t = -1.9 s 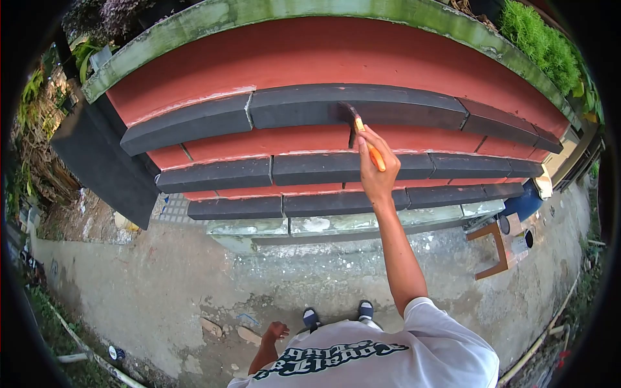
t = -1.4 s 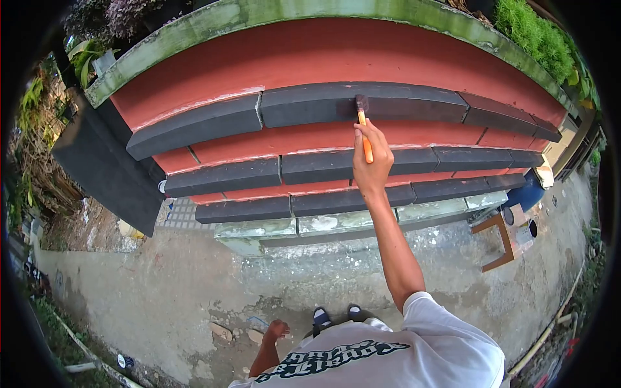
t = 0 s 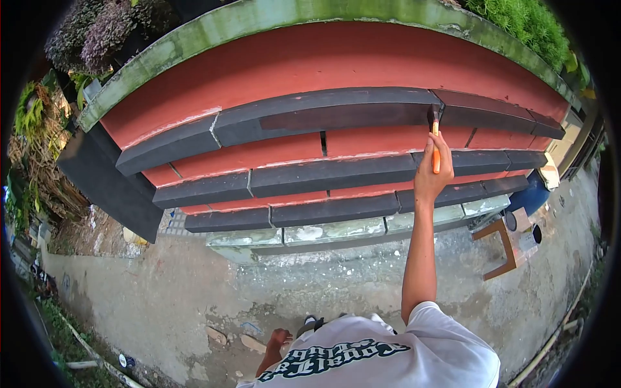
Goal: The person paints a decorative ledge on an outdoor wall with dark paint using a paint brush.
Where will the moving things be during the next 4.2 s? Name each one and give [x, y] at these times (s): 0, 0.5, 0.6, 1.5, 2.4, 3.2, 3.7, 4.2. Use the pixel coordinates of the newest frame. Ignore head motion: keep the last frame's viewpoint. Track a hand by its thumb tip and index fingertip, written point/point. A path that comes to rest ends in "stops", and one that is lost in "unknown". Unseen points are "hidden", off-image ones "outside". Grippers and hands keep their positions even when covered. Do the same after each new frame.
paint brush with orange handle: [435, 138] [375, 139] [407, 134] [444, 143] [347, 147] [297, 152] [217, 166] [213, 172]
left hand: [289, 332]/[292, 332] [292, 327]/[294, 328] [292, 328]/[295, 329] [290, 336]/[292, 337] [267, 338]/[270, 338] [249, 337]/[252, 338] [243, 337]/[246, 338] [243, 336]/[247, 337]
right hand: [433, 142]/[434, 134] [374, 146]/[373, 138] [407, 140]/[406, 132] [442, 147]/[443, 141] [345, 155]/[344, 147] [294, 161]/[294, 153] [218, 174]/[216, 167] [213, 179]/[211, 174]

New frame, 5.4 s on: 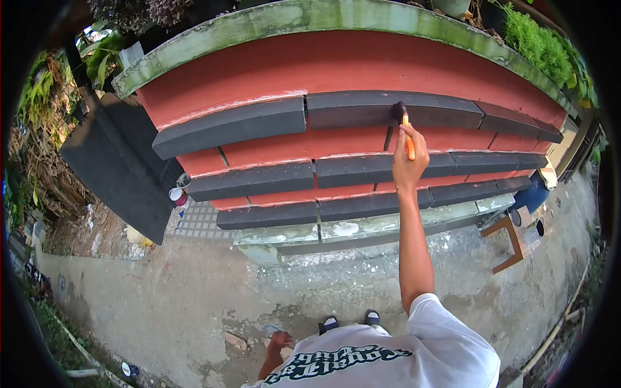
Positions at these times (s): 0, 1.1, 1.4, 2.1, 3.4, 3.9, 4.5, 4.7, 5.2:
paint brush with orange handle: [406, 129] [407, 132] [341, 148] [444, 134] [458, 136] [489, 132] [500, 142] [486, 141] [438, 138]
left hand: [288, 334]/[291, 334] [290, 333]/[293, 334] [293, 335]/[295, 337] [299, 335]/[301, 336] [339, 316]/[341, 317] [348, 312]/[350, 313] [347, 314]/[349, 315] [347, 315]/[349, 316] [334, 325]/[335, 326]
right hand: [401, 132]/[401, 127] [402, 136]/[404, 131] [342, 154]/[341, 145] [442, 136]/[443, 130] [458, 142]/[458, 136] [488, 135]/[489, 130] [498, 144]/[498, 140] [485, 145]/[485, 140] [435, 144]/[436, 137]

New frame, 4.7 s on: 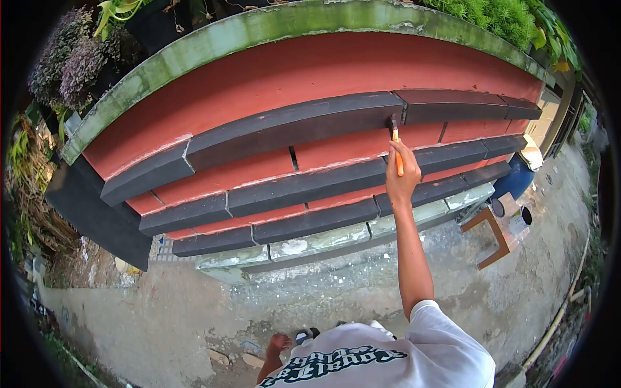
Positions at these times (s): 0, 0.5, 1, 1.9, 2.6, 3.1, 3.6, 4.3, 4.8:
paint brush with orange handle: [396, 144] [304, 160] [211, 184] [248, 157] [361, 130] [411, 128] [317, 156] [244, 177] [354, 153]
left hand: [287, 336]/[290, 337] [276, 344]/[278, 345] [255, 351]/[257, 351] [243, 347]/[245, 347] [256, 343]/[258, 343] [263, 344]/[266, 346] [278, 347]/[280, 347] [270, 361]/[271, 355] [273, 367]/[275, 363]
right hand: [394, 149]/[395, 143] [302, 168]/[301, 159] [210, 192]/[207, 185] [249, 160]/[251, 155] [362, 131]/[365, 127] [409, 130]/[410, 127] [314, 164]/[314, 156] [245, 186]/[242, 179] [348, 157]/[349, 151]

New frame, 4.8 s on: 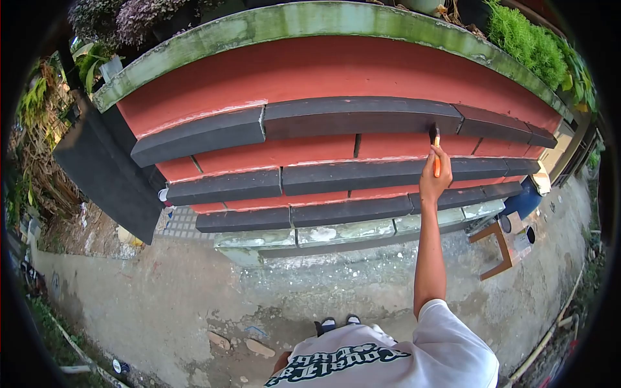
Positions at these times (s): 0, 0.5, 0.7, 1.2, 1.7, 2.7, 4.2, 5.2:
paint brush with orange handle: [437, 149] [320, 154] [284, 154] [353, 142] [366, 151] [471, 184] [551, 258] [541, 231]
left hand: [296, 354]/[297, 350] [297, 358]/[297, 356] [295, 360]/[296, 358] [283, 354]/[281, 355] [284, 348]/[282, 351] [323, 333]/[321, 333] [494, 250]/[493, 247] [506, 257]/[504, 258]
right hand: [431, 152]/[432, 147] [318, 161]/[317, 153] [283, 163]/[281, 156] [353, 148]/[353, 142] [363, 155]/[363, 149] [473, 187]/[471, 184] [554, 260]/[551, 259] [541, 229]/[540, 231]

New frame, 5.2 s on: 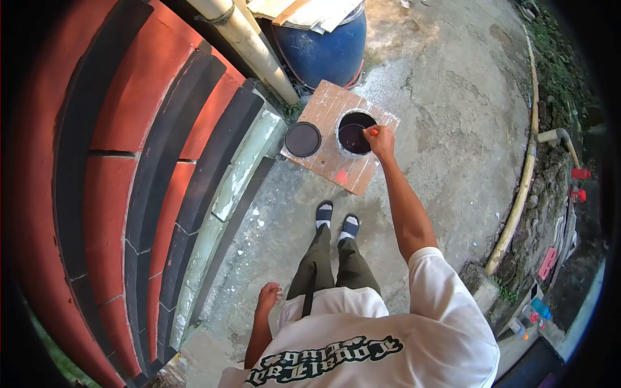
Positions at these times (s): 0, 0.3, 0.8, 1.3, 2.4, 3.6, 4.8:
paint brush with orange handle: [369, 133] [361, 132] [357, 130] [361, 129] [379, 131] [152, 370] [99, 360]
left hand: [276, 287]/[279, 285] [278, 299]/[279, 295] [278, 301]/[281, 300] [279, 299]/[282, 298] [288, 327]/[291, 324] [310, 367]/[312, 363] [240, 374]/[242, 372]
right hand: [365, 131]/[369, 131] [358, 129]/[360, 128] [355, 128]/[357, 126] [360, 126]/[361, 126] [389, 142]/[382, 138] [154, 373]/[150, 366] [94, 362]/[94, 357]

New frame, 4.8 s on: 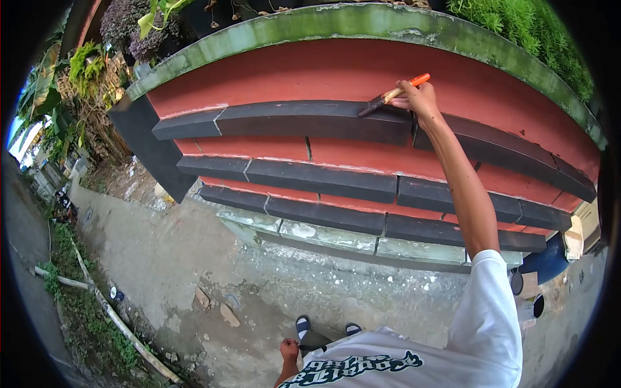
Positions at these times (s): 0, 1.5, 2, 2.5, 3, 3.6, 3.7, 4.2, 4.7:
paint brush with orange handle: [392, 95] [351, 84] [338, 102] [347, 108] [361, 110] [375, 111] [375, 112] [349, 109] [324, 109]
left hand: [292, 339]/[294, 340] [253, 306]/[255, 309] [259, 301]/[262, 303] [265, 304]/[267, 306] [270, 302]/[271, 305] [270, 306]/[272, 308] [268, 307]/[270, 308] [251, 295]/[252, 295] [245, 291]/[246, 292]
right hand: [400, 82]/[398, 88] [346, 77]/[355, 80] [341, 108]/[338, 99] [348, 115]/[348, 109] [360, 116]/[363, 112] [375, 115]/[378, 110] [374, 116]/[377, 110] [347, 112]/[350, 108] [322, 113]/[324, 108]

